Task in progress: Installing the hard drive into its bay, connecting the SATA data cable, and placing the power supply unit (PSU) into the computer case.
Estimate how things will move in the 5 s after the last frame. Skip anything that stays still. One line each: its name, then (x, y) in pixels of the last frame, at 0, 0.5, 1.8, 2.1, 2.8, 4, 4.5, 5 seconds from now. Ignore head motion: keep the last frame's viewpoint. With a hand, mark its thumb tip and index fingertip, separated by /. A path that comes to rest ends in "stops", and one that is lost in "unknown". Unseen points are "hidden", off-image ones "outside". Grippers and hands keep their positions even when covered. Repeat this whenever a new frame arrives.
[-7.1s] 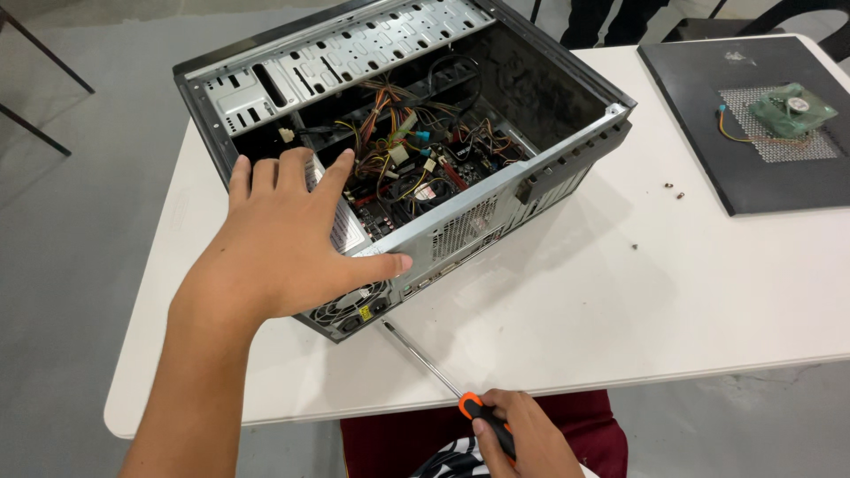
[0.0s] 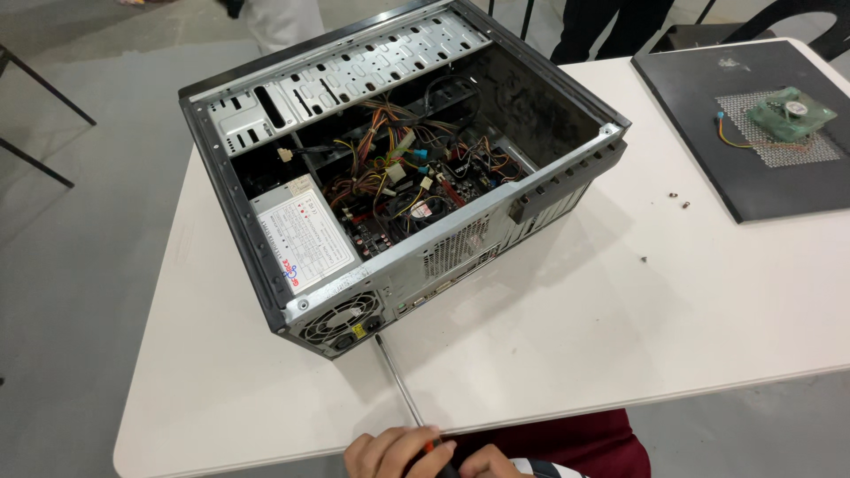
left hand: (437, 450)/(456, 448) (442, 454)/(460, 443) (440, 432)/(455, 424) (453, 459)/(466, 440) (445, 448)/(471, 429) (448, 443)/(462, 439) (367, 379)/(335, 271) (384, 301)/(324, 178)

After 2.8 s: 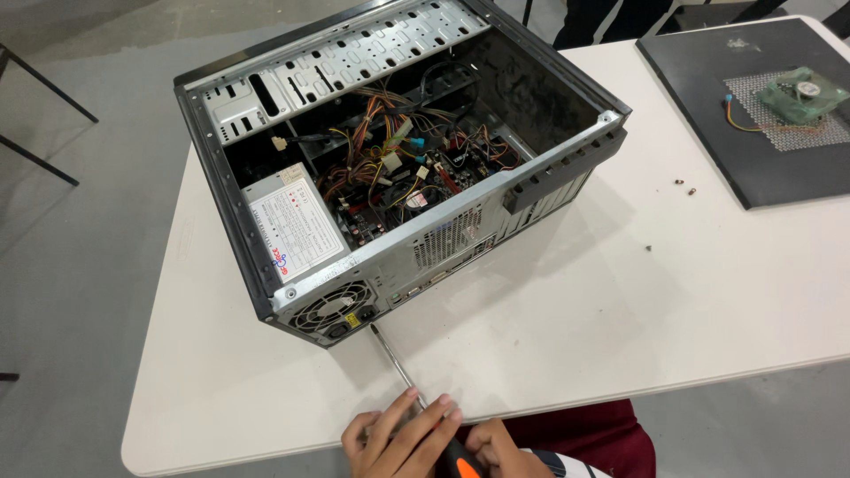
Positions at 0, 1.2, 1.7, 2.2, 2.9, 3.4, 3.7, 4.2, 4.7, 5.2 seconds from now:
open black computer case: (394, 169) (394, 169) (394, 169) (395, 168) (385, 151) (372, 146) stops
orange and black screwdriver: (424, 405) (420, 406) (428, 411) (431, 409) (416, 402) (450, 400) (451, 414) (443, 417) (429, 427) (438, 432)
left hand: (433, 437)/(461, 419) (438, 432)/(452, 428) (350, 368)/(317, 259) (373, 290)/(315, 165) (366, 256)/(317, 147) (369, 270)/(316, 161) (375, 286)/(315, 192) (374, 286)/(315, 201) (373, 286)/(317, 199) (372, 289)/(310, 218)
right hand: (464, 475)/(476, 462) outside/(465, 459) outside/(469, 439) outside/(470, 436) (423, 466)/(439, 436) (463, 460)/(488, 430) (489, 457)/(476, 468) (476, 457)/outside (437, 473)/outside (465, 463)/(457, 469)

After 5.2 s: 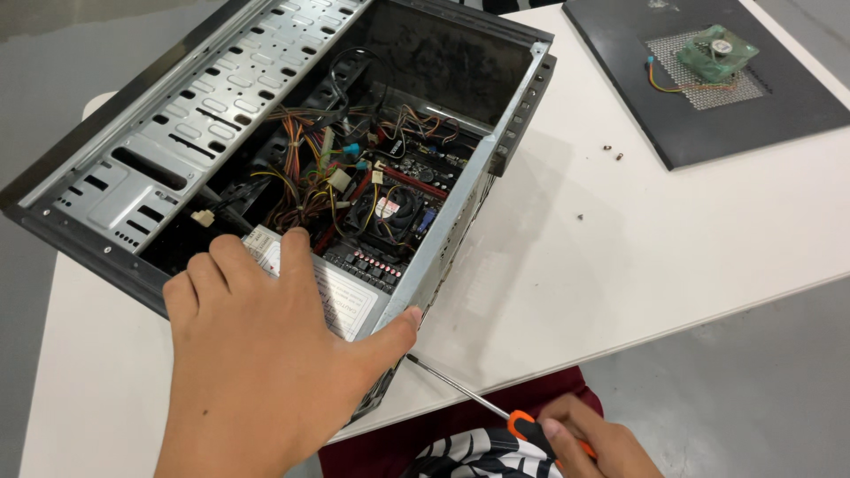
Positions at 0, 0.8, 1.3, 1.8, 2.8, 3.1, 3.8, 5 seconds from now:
orange and black screwdriver: (511, 418) (514, 403) stops
right hand: (554, 430)/(548, 440) (568, 442)/(569, 424) (576, 415)/(546, 418) (557, 450)/(552, 428) (560, 451)/(554, 427) (558, 452)/(554, 426) (558, 452)/(554, 415) (556, 443)/(548, 410)

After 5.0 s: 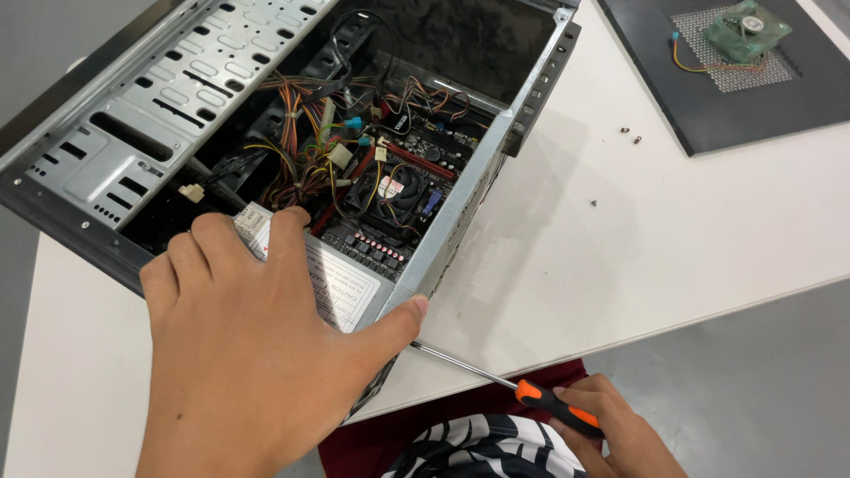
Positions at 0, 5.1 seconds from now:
open black computer case: (312, 159) (331, 136)
orange and black screwdriver: (518, 388) (728, 319)
left hand: (417, 313)/(288, 256) (397, 304)/(276, 217)
right hand: (558, 433)/(550, 399) (704, 358)/(709, 356)

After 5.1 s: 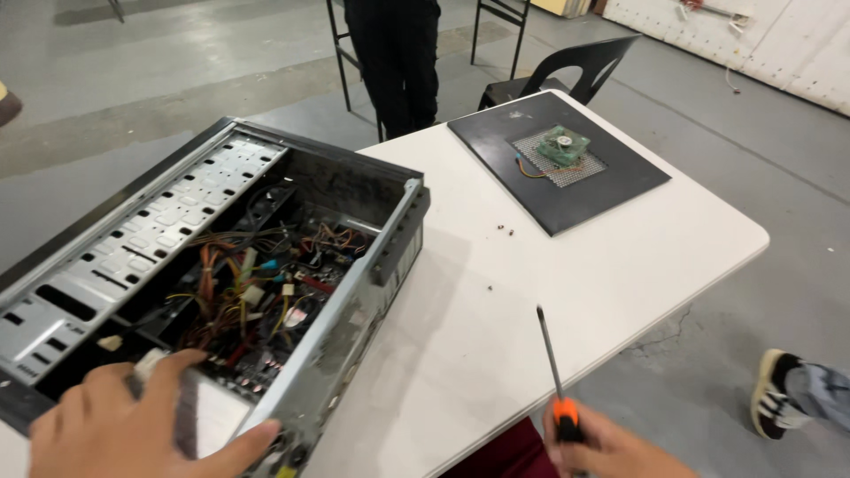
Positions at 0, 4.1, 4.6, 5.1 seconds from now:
open black computer case: (232, 303) (253, 318) stops
orange and black screwdriver: (560, 396) hidden hidden (465, 477)
small metal screw: (489, 288) outside outside (336, 457)
left hand: (286, 430)/(189, 371) outside outside (339, 476)/(351, 445)

